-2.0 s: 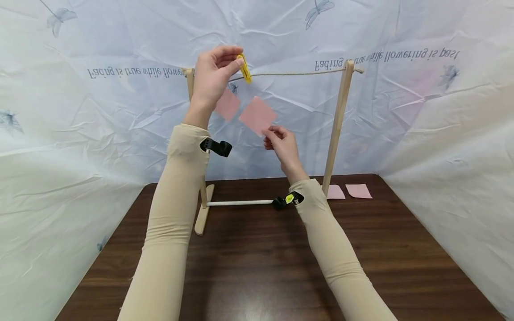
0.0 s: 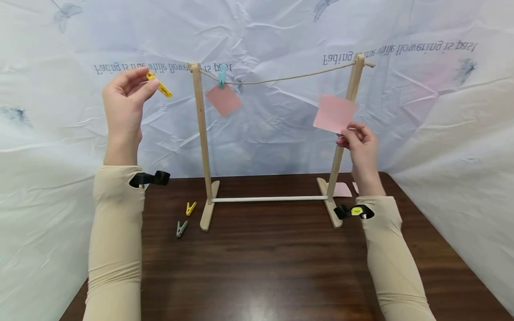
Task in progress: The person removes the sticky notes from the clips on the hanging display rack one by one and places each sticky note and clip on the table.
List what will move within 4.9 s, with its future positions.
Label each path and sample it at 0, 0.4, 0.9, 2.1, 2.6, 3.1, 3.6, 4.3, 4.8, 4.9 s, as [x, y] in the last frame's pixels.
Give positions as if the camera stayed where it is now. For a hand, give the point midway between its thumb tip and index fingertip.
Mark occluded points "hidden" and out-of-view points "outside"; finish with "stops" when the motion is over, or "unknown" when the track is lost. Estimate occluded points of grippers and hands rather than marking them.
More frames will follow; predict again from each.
yellow clothespin: [160, 86] [144, 115] [145, 141] [162, 180] [165, 189] [169, 194] [171, 197] [173, 199] stops
pink sticky note: [334, 114] [369, 124] [381, 151] [379, 179] [375, 194] [361, 201] [350, 207] stops
left hand: [152, 73] [139, 104] [143, 135] [158, 179] [161, 189] [164, 195] [165, 197] [167, 200] [167, 195] [167, 192]
right hand: [348, 126] [384, 136] [397, 163] [395, 190] [393, 202] [380, 209] [369, 215] [366, 217] [366, 214] [366, 212]

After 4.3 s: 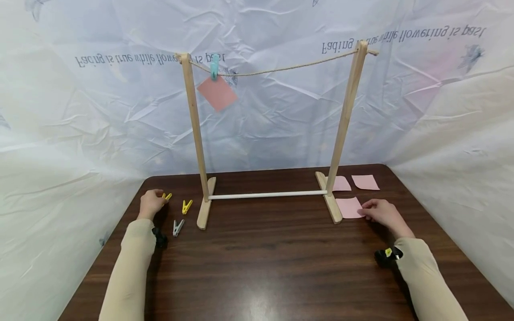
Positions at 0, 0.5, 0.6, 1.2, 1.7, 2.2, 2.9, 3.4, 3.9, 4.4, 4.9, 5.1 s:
left hand: [162, 198] [162, 193] [162, 190] [161, 166] [154, 133] [158, 108] [172, 68] [193, 56] [209, 55] [217, 57] stops
right hand: [366, 212] [366, 209] [366, 207] [358, 185] [344, 164] [320, 150] [282, 122] [260, 111] [240, 104] [232, 104] [227, 102] [228, 103]

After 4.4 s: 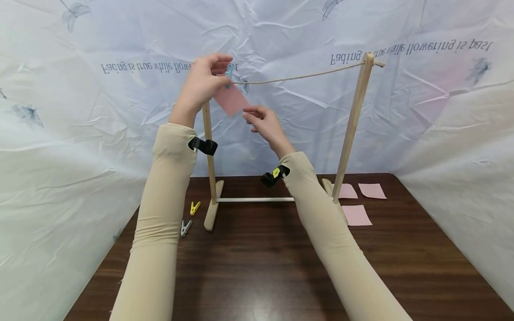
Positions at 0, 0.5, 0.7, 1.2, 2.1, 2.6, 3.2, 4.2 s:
teal clothespin: [228, 76] [227, 77] [226, 78] [225, 77] [228, 80] [228, 80] [225, 69] [220, 62]
pink sticky note: [231, 100] [231, 100] [230, 101] [237, 101] [242, 103] [243, 105] [245, 109] [252, 114]
left hand: [232, 66] [233, 66] [232, 66] [228, 64] [227, 65] [227, 65] [220, 51] [214, 46]
right hand: [243, 110] [239, 108] [240, 108] [251, 100] [254, 100] [256, 103] [258, 106] [265, 112]

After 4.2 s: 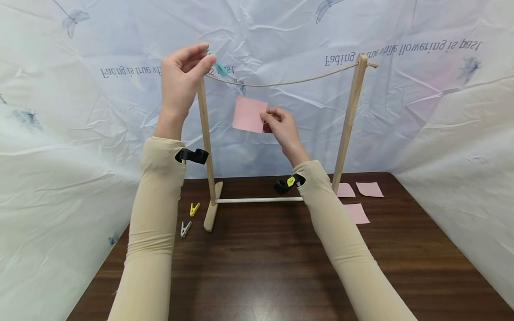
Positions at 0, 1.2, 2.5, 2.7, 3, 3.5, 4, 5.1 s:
teal clothespin: [218, 65] [124, 95] [134, 165] [136, 174] [137, 187] [145, 200] [155, 209] [163, 217]
pink sticky note: [250, 115] [287, 121] [371, 150] [387, 157] [398, 169] [396, 188] [388, 202] [383, 214]
left hand: [212, 49] [123, 83] [132, 163] [134, 173] [136, 186] [144, 199] [152, 210] [160, 216]
right hand: [262, 112] [301, 118] [388, 148] [403, 155] [417, 165] [411, 186] [407, 196] [398, 211]

